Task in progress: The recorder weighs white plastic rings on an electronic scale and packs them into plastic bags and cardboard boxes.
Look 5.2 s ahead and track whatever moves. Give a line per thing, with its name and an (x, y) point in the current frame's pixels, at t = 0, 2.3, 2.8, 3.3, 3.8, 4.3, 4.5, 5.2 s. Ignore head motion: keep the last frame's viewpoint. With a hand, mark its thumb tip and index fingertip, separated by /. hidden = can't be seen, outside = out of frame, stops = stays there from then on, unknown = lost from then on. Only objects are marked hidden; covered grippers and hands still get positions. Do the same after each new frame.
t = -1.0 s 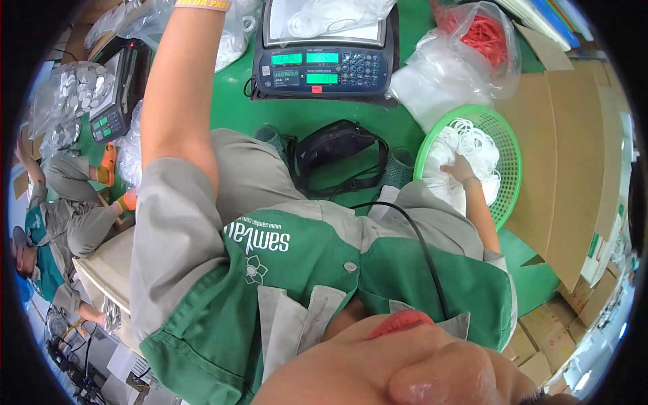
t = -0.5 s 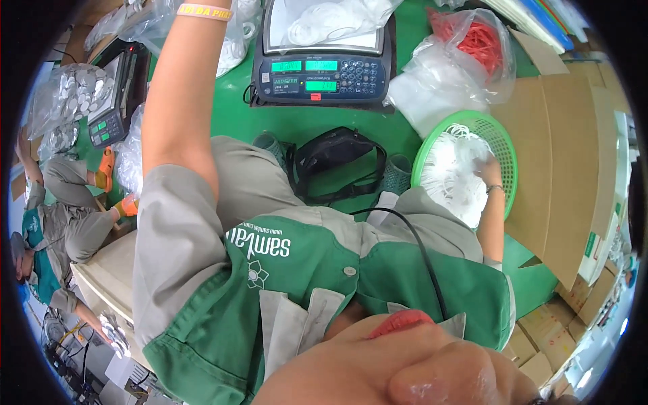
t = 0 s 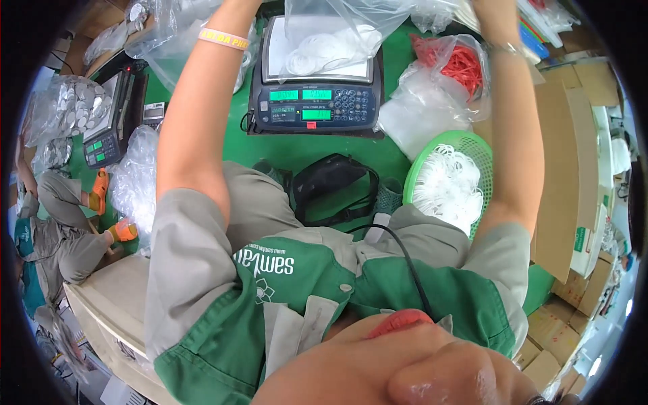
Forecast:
clear plastic bag for white rings: (332, 38) (339, 55) (330, 27) (314, 40) (213, 53) (185, 102) (172, 107) (172, 107)
few loose white plastic rings: hidden (463, 167) (463, 41) hidden hidden hidden hidden hidden
right hand: outside (462, 169)/(462, 170) (467, 50)/(474, 33) outside (485, 68)/(476, 55) (474, 130)/(473, 126) (444, 127)/(445, 127) (399, 124)/(402, 124)

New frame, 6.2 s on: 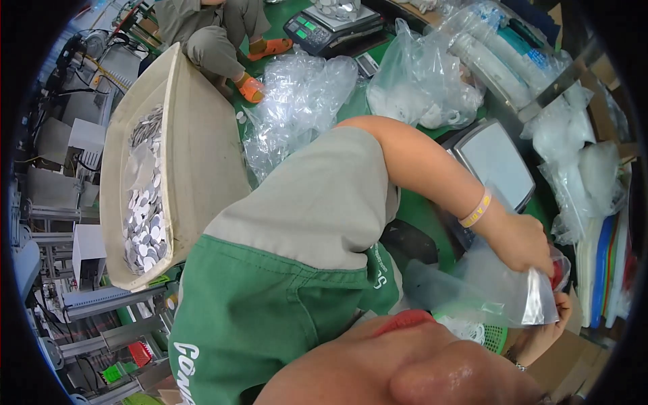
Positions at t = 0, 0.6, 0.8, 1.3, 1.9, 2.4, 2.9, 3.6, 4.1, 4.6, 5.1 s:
clear plastic bag for white rings: (484, 287) (450, 255) (465, 263) (476, 278) (496, 272) (516, 283) (505, 279) (502, 283) (507, 306) (501, 300) (509, 251)
stacked bunch of white plastic rings: hidden hidden hidden hidden hidden (439, 319) (418, 322) (454, 358) (500, 343) (467, 280) (490, 281)
left hand: (524, 275)/(550, 272) (520, 292)/(514, 274) (530, 282)/(526, 263) (518, 273)/(537, 277) (524, 203)/(535, 214) (532, 249)/(541, 257) (529, 238)/(535, 245) (519, 240)/(540, 252) (505, 293)/(540, 287) (498, 275)/(531, 278) (530, 207)/(554, 197)
right hand: (552, 302)/(557, 295) (528, 290)/(522, 285) (518, 290)/(516, 288) (540, 306)/(548, 303) (526, 331)/(534, 321) (426, 330)/(453, 311) (414, 333)/(426, 326) (456, 364)/(458, 363) (494, 350)/(501, 346) (471, 304)/(473, 295) (440, 315)/(471, 305)

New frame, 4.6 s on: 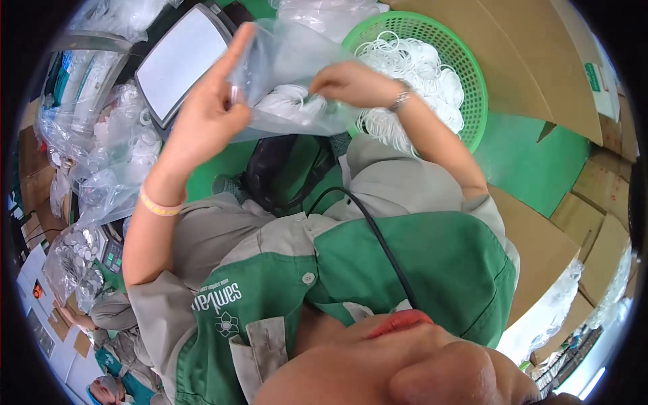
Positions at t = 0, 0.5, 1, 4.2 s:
clear plastic bag for white rings: (287, 79) (213, 84) (226, 82) (160, 69)
stacked bunch of white plastic rings: (291, 104) (263, 98) (264, 97) hidden
left hand: (238, 104)/(246, 31) (131, 104)/(123, 56) (145, 103)/(142, 51) unknown
right hand: (327, 92)/(316, 87) (372, 99)/(360, 59) (370, 109)/(368, 83) (391, 88)/(395, 84)

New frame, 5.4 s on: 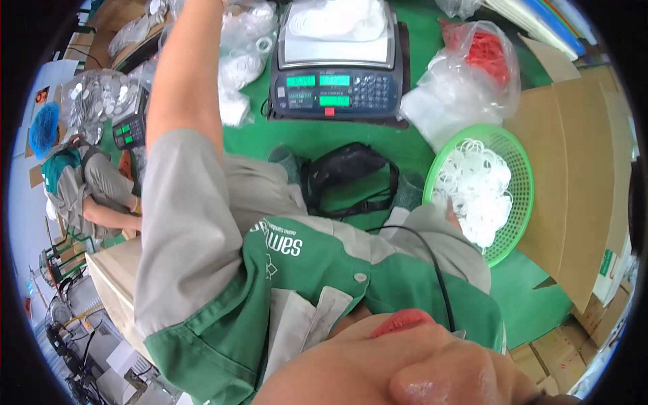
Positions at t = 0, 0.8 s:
clear plastic bag for white rings: (334, 20) (319, 24)
left hand: outside (248, 11)/outside
right hand: (439, 220)/(452, 204) (474, 197)/(479, 193)

